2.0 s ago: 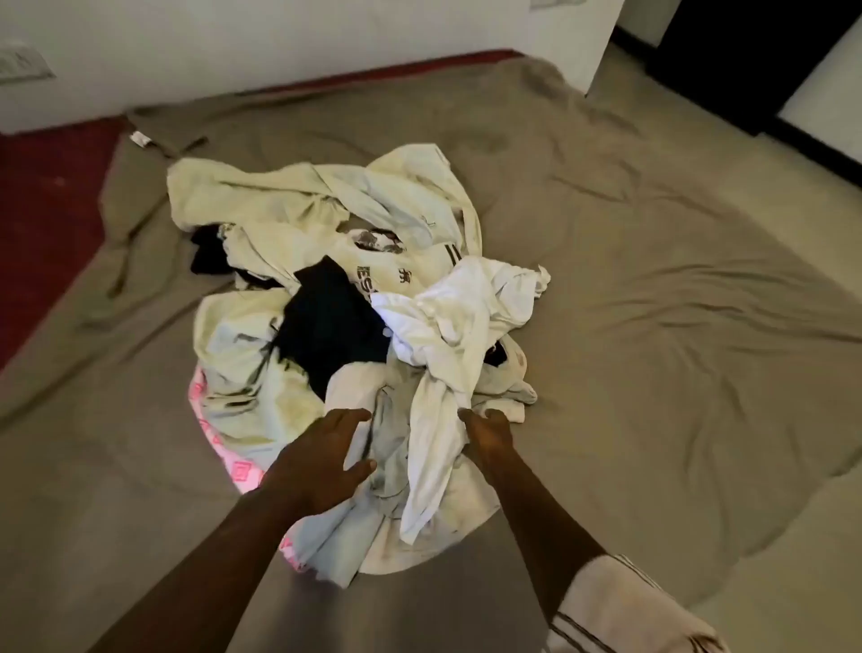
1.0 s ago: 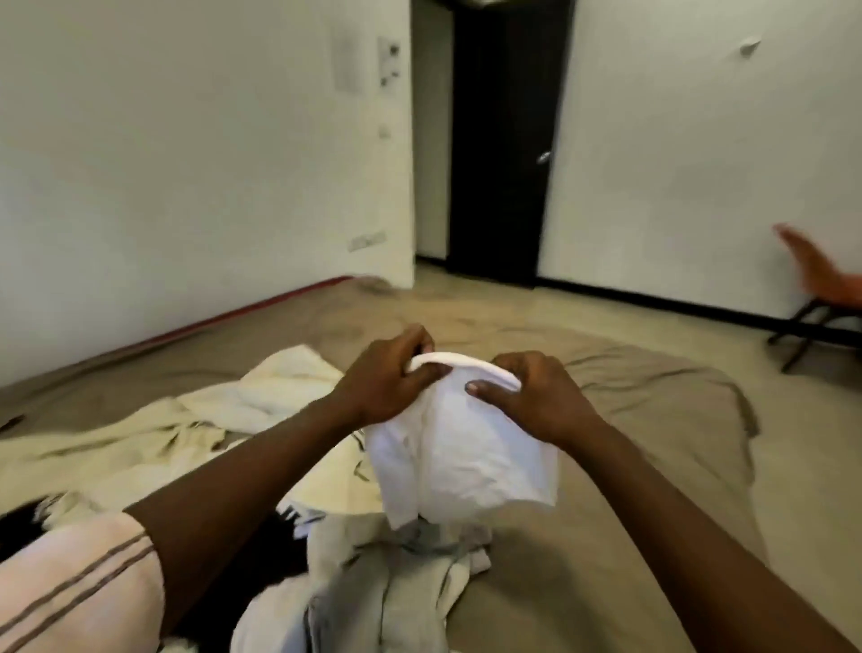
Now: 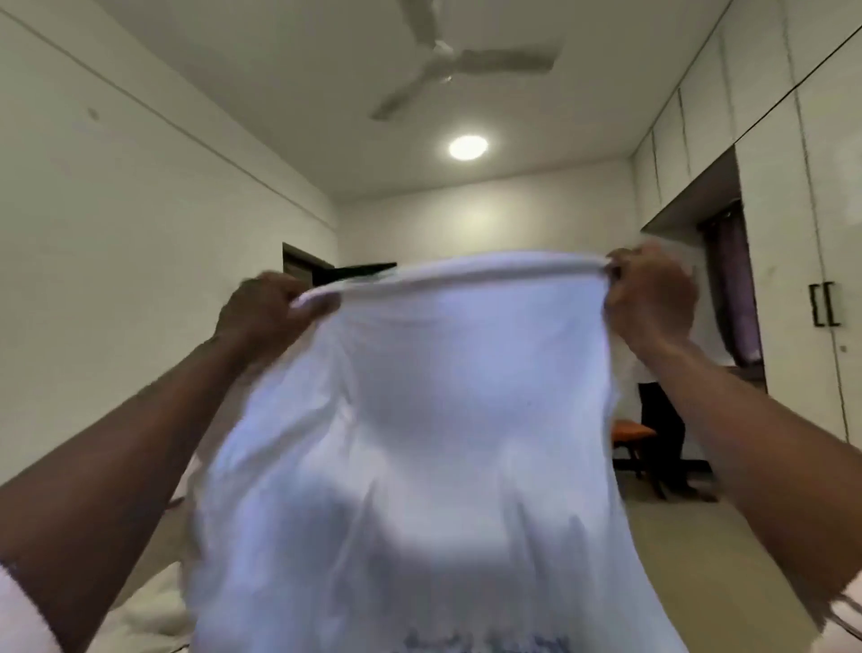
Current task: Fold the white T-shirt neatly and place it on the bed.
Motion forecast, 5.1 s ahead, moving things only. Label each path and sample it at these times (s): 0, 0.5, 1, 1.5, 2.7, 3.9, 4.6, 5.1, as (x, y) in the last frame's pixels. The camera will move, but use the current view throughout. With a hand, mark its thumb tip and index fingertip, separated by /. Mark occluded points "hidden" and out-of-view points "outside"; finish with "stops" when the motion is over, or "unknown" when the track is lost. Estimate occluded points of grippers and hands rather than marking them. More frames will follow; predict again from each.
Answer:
white T-shirt with mountain print: (438, 478) (511, 651) outside outside outside outside outside outside
left hand: (339, 300)/(299, 324) (384, 489)/(365, 512) (369, 563)/(355, 563) outside (352, 597)/(348, 592) (213, 503)/(212, 495) (315, 652)/outside (304, 652)/(288, 646)
right hand: (622, 282)/(612, 275) (613, 459)/(607, 462) (512, 560)/(515, 563) outside/(537, 636) (578, 588)/(565, 572) (629, 473)/(628, 471) (546, 639)/(562, 634) (565, 648)/(578, 638)

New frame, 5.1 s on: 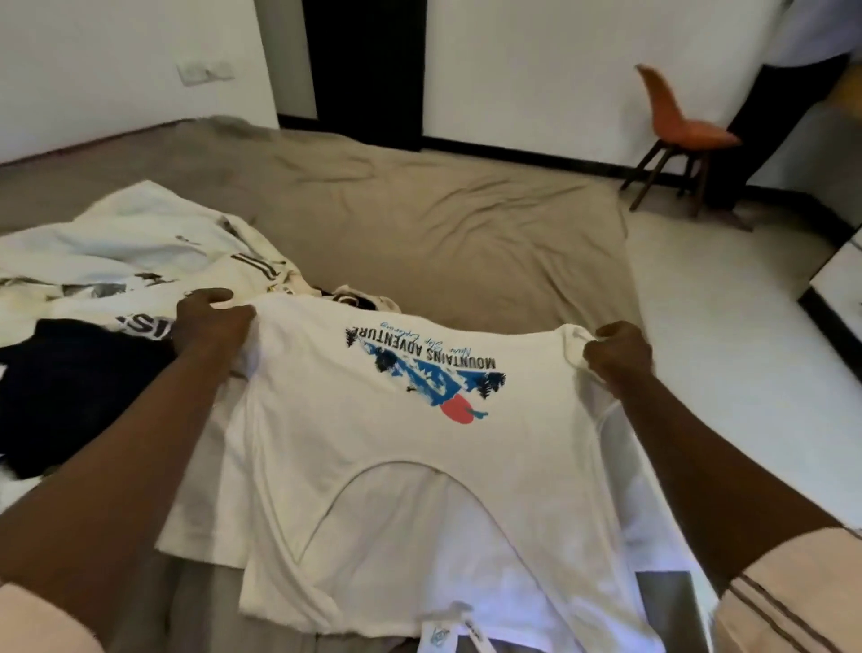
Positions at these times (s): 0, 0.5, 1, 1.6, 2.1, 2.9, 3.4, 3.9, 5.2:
white T-shirt with mountain print: (424, 458) (419, 454) (419, 445) (419, 431) (416, 422) (417, 220) (436, 329) (378, 430) (349, 489)
left hand: (255, 312)/(235, 302) (232, 302)/(235, 291) (263, 312)/(263, 313) (262, 290)/(262, 283) (268, 304)/(263, 299) outside unknown
right hand: (588, 351)/(604, 342) (564, 324)/(572, 328) (578, 339)/(581, 340) (566, 322)/(565, 313) (566, 334)/(569, 326) outside outside (548, 296)/(547, 294) (245, 394)/(275, 357)

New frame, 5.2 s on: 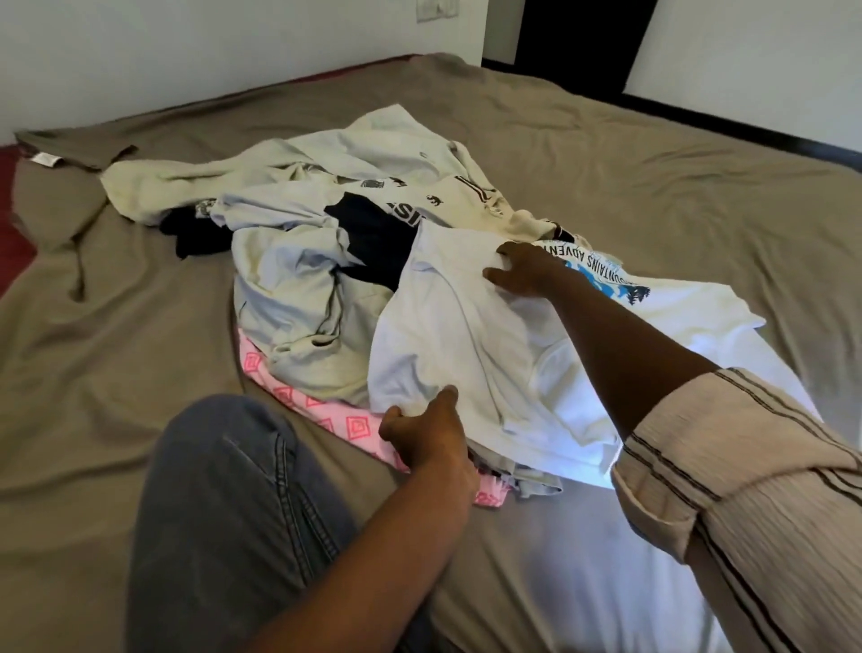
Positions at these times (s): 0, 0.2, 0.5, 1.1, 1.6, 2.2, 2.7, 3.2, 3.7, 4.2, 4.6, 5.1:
white T-shirt with mountain print: (552, 357) (553, 350) (546, 351) (559, 347) (574, 365) (581, 371) (582, 376) (559, 362) (574, 370) (560, 359) (620, 376) (624, 382)
left hand: (456, 388)/(410, 403) (486, 392)/(454, 406) (504, 388)/(486, 395) (459, 415)/(389, 367) (500, 415)/(479, 434) (472, 428)/(465, 434) (488, 429)/(461, 433) (752, 473)/(708, 450) (741, 500)/(734, 474) (715, 412)/(709, 408) (715, 329)/(710, 314) (663, 299)/(644, 289)
right hand: (485, 271)/(504, 254) (502, 258)/(507, 272) (500, 241)/(508, 251) (514, 245)/(515, 240) (580, 345)/(571, 338) (524, 393)/(549, 434) (561, 431)/(567, 423) (808, 457)/(801, 457) (799, 487)/(826, 511) (770, 414)/(794, 421) (771, 403)/(792, 412) (777, 413)/(785, 425)

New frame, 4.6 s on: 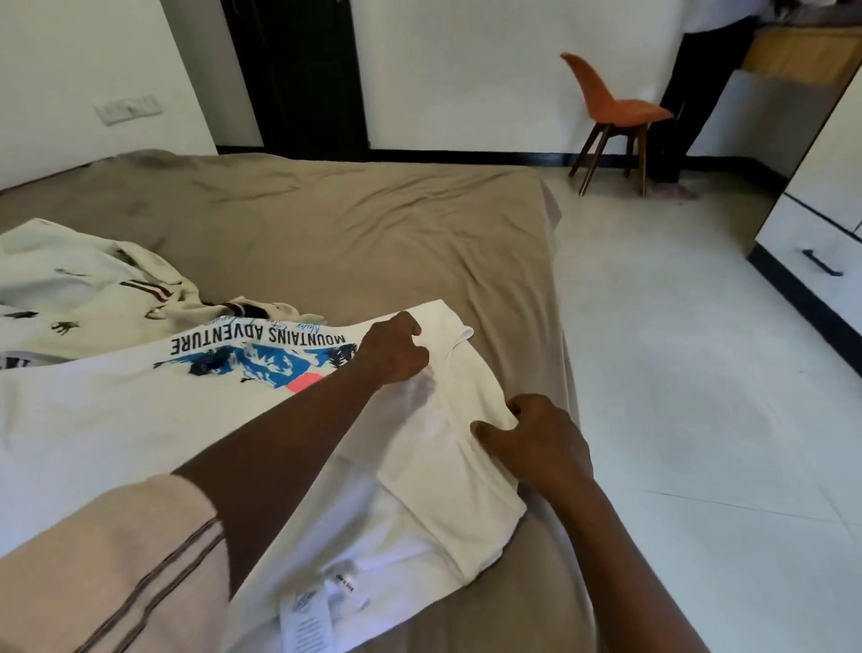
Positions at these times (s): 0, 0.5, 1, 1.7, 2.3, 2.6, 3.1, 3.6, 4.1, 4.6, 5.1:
white T-shirt with mountain print: (337, 458) (351, 460) (328, 462) (305, 448) (177, 458) (83, 482) (351, 462) (237, 503) (213, 502) (231, 511) (171, 521)
left hand: (422, 354)/(416, 338) (385, 334)/(368, 330) (366, 339)/(353, 332) (340, 299)/(364, 306) (183, 218)/(220, 217) (107, 163)/(130, 176) (406, 306)/(405, 306) (284, 353)/(288, 335) (164, 358)/(172, 340) (85, 442)/(93, 429) outside/(129, 593)
right hand: (476, 420)/(505, 415) (478, 433)/(497, 438) (428, 498)/(462, 580) (466, 509)/(478, 473) (411, 481)/(420, 469) (371, 511)/(377, 555) (490, 508)/(512, 510) (466, 472)/(486, 485) (182, 441)/(176, 443) (191, 358)/(209, 347) (175, 312)/(169, 314)

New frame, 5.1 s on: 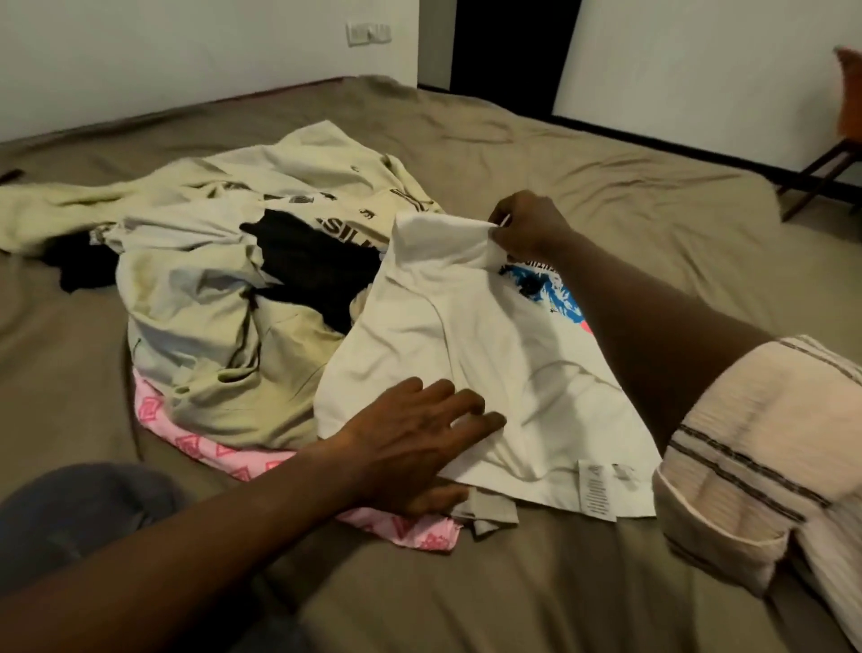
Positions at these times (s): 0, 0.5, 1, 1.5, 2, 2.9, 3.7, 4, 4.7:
white T-shirt with mountain print: (492, 377) (484, 359) (627, 359) (565, 362) (522, 379) (541, 380) (554, 360) (567, 326) (664, 257)
left hand: (467, 489)/(496, 407) (470, 433)/(467, 441) (585, 411)/(596, 375) (501, 378)/(492, 396) (463, 391)/(440, 391) (469, 326)/(449, 335) (458, 335)/(466, 308) (469, 275)/(464, 257) (517, 206)/(527, 191)
right hand: (499, 230)/(493, 230) (493, 213)/(490, 214) (677, 137)/(668, 134) (526, 170)/(520, 178) (446, 268)/(442, 253) (619, 355)/(639, 366) (662, 370)/(647, 348) (710, 309)/(709, 297) (840, 293)/(855, 274)

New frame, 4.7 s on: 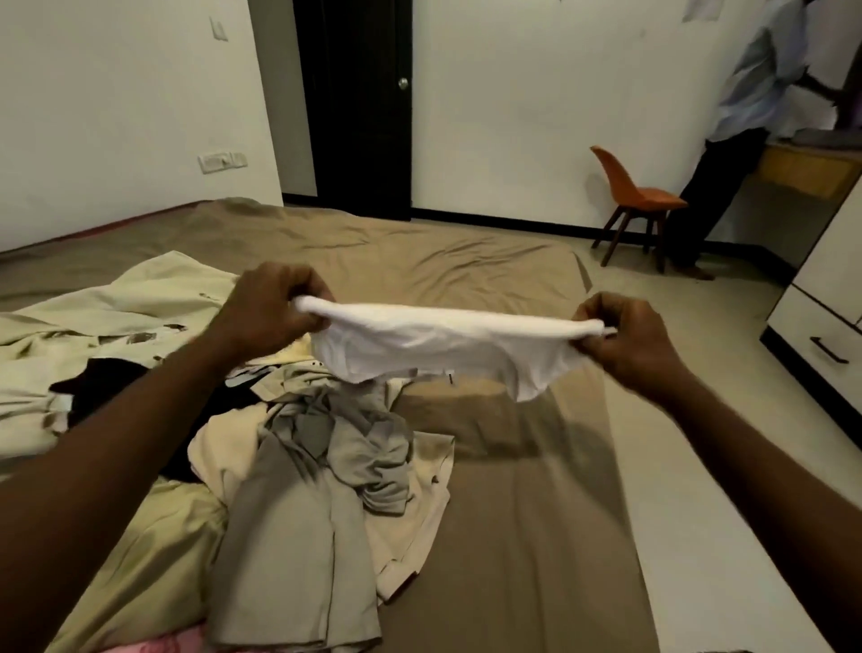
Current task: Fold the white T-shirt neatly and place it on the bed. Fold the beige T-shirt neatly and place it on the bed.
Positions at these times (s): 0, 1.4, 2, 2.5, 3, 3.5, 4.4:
white T-shirt with mountain print: (451, 345) (497, 309) (494, 328) stops
beige T-shirt with dark lettering and stripes: (276, 357) (276, 357) (276, 357) (276, 357) (224, 334) (386, 346) (385, 403)
grey garment: (310, 505) (310, 505) (310, 505) (310, 505) (310, 505) (310, 505) (346, 475)
left hand: (320, 326)/(324, 313) (418, 266)/(414, 265) (409, 334)/(397, 323) (211, 419)/(202, 401) (207, 397)/(200, 391) (202, 408)/(195, 393) (349, 508)/(318, 411)
right hand: (578, 347)/(578, 332) (576, 307)/(577, 306) (548, 355)/(569, 344) (314, 364)/(311, 365) (247, 309)/(252, 310) (400, 324)/(390, 332) (393, 372)/(394, 400)

